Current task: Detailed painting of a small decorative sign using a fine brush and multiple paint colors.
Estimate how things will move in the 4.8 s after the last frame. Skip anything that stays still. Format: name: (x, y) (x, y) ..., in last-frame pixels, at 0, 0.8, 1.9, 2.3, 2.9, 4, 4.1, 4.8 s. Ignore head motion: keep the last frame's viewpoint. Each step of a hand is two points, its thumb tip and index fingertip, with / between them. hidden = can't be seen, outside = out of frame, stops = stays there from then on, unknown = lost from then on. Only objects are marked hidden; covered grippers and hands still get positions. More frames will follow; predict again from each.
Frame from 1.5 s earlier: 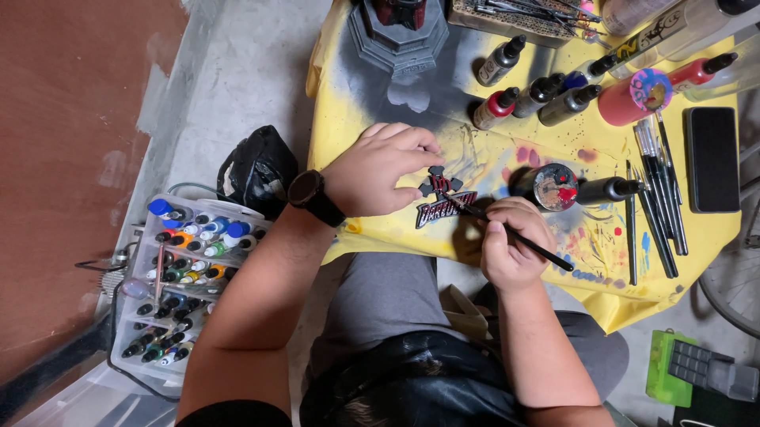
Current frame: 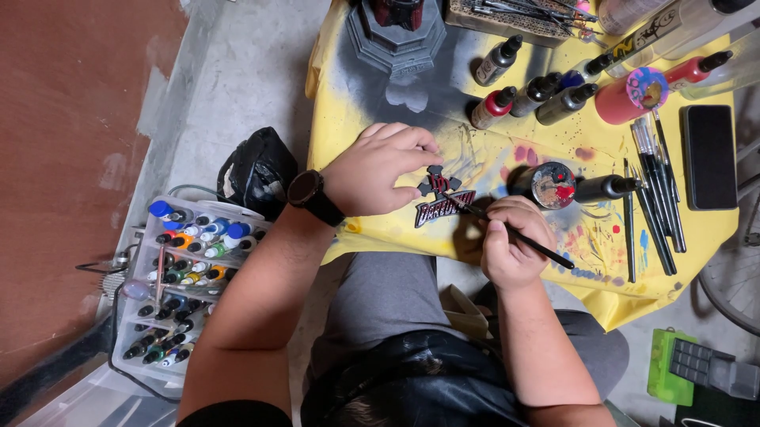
Daredevil logo sign with cross: (442, 199) (442, 199) (442, 199) (443, 193) (447, 182) stops
fine black paintbrush: (509, 231) (512, 231) (526, 235) (530, 241) (525, 235) (526, 234) (525, 235) (512, 237)
left hand: (417, 196)/(433, 165) (417, 197)/(434, 164) (416, 196)/(433, 164) (417, 198)/(426, 164) (427, 208)/(411, 175) (415, 194)/(416, 179) stops
right hand: (492, 213)/(491, 218) (496, 214)/(495, 218) (510, 217)/(507, 219) (514, 223)/(511, 223) (513, 222)/(514, 220) (515, 220)/(514, 219) (514, 221)/(514, 219) (492, 218)/(495, 219)

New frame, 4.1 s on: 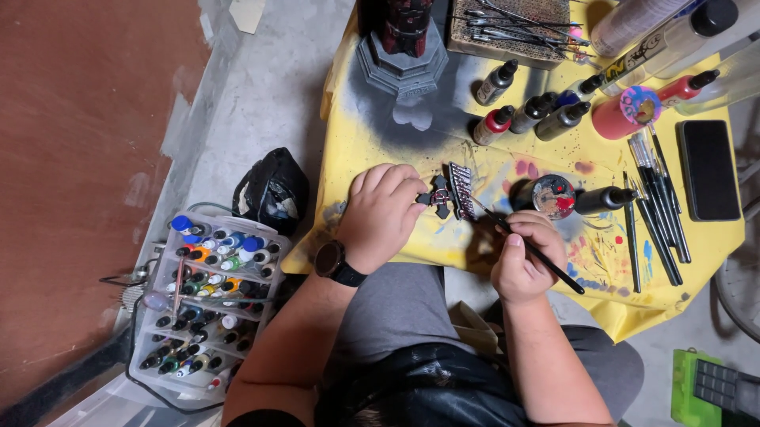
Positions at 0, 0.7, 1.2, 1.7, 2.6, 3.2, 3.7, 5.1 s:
fine black paintbrush: (526, 244) (513, 246) (508, 243) (510, 244) (526, 259) (602, 293) (615, 301) (601, 307)
left hand: (421, 206)/(422, 192) (422, 207)/(421, 193) (421, 206)/(422, 193) (422, 206)/(421, 193) (420, 210)/(420, 193) (421, 210)/(419, 196) (420, 206)/(424, 184) (415, 167)/(429, 163)
right hand: (515, 231)/(515, 229) (493, 228)/(496, 230) (488, 224)/(491, 224) (489, 225)/(491, 226) (506, 243)/(504, 244) (599, 292)/(603, 284) (612, 302)/(614, 296) (596, 308)/(599, 301)

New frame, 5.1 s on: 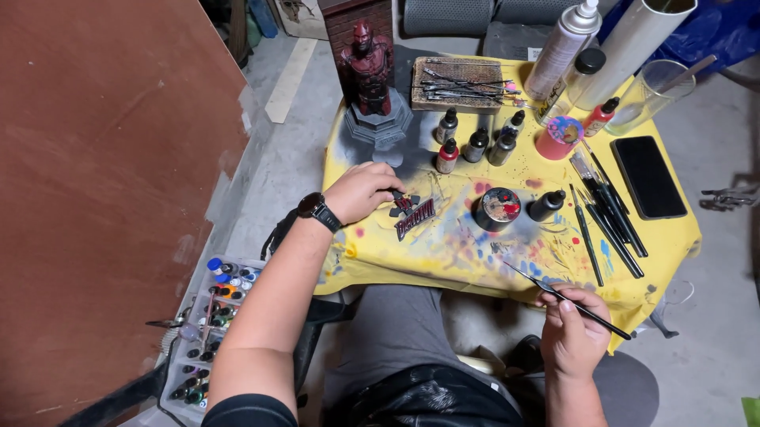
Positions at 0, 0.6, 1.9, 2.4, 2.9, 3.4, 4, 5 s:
fine black paintbrush: (566, 300) (561, 295) (545, 268) (576, 263) (544, 251) (461, 218) stops
left hand: (392, 195)/(404, 191) (391, 184)/(412, 176) (356, 202)/(367, 202) (358, 202)/(370, 201) (364, 205)/(373, 200) (373, 201)/(372, 203) stops
right hand: (562, 301)/(564, 294) (556, 298)/(558, 289) (540, 264)/(540, 261) (566, 251)/(568, 254) (530, 247)/(534, 244) (451, 212)/(452, 215) (448, 213)/(449, 215) (444, 211)/(445, 214)

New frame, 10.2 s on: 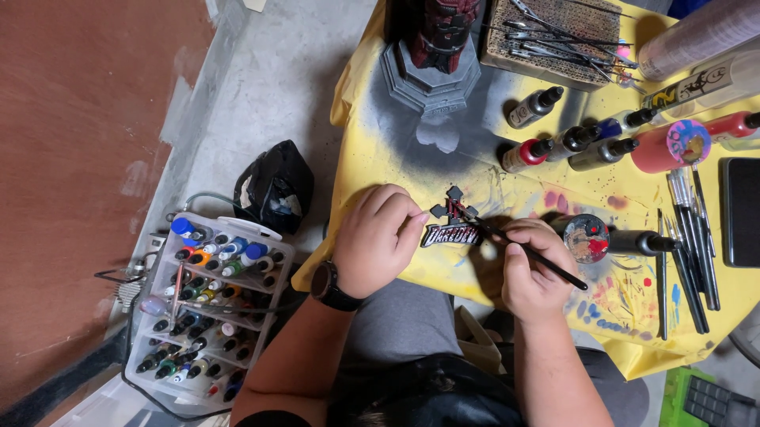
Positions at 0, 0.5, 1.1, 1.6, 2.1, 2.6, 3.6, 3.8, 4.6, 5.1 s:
fine black paintbrush: (522, 248) (539, 268) (676, 322) (652, 324) (527, 246) stops
right hand: (513, 237)/(513, 238) (524, 255)/(524, 252) (672, 314)/(665, 309) (642, 315)/(637, 305) (519, 239)/(519, 238) (513, 234)/(512, 234) (512, 231)/(510, 232) (514, 232)/(512, 231) stops

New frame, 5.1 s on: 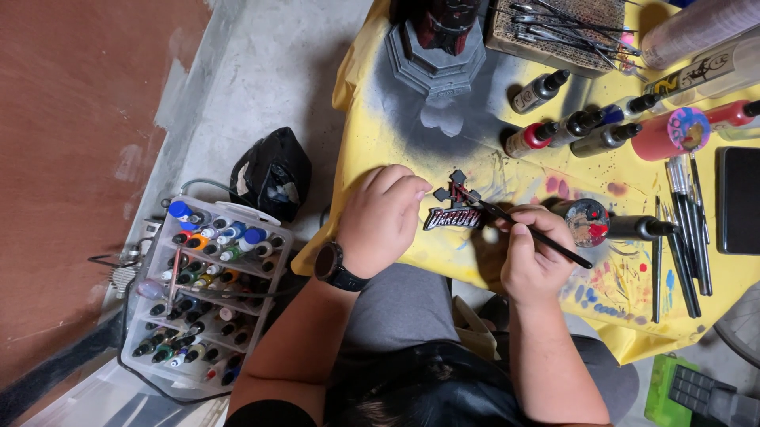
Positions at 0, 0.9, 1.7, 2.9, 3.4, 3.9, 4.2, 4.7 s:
fine black paintbrush: (527, 229) (535, 232) (598, 311) (632, 310) (666, 290) (655, 286) (653, 285) (623, 298)
right hand: (516, 221)/(515, 221) (532, 228)/(533, 226) (596, 314)/(590, 303) (637, 313)/(635, 306) (676, 293)/(668, 286) (657, 278)/(649, 273) (654, 278)/(647, 274) (625, 292)/(620, 286)

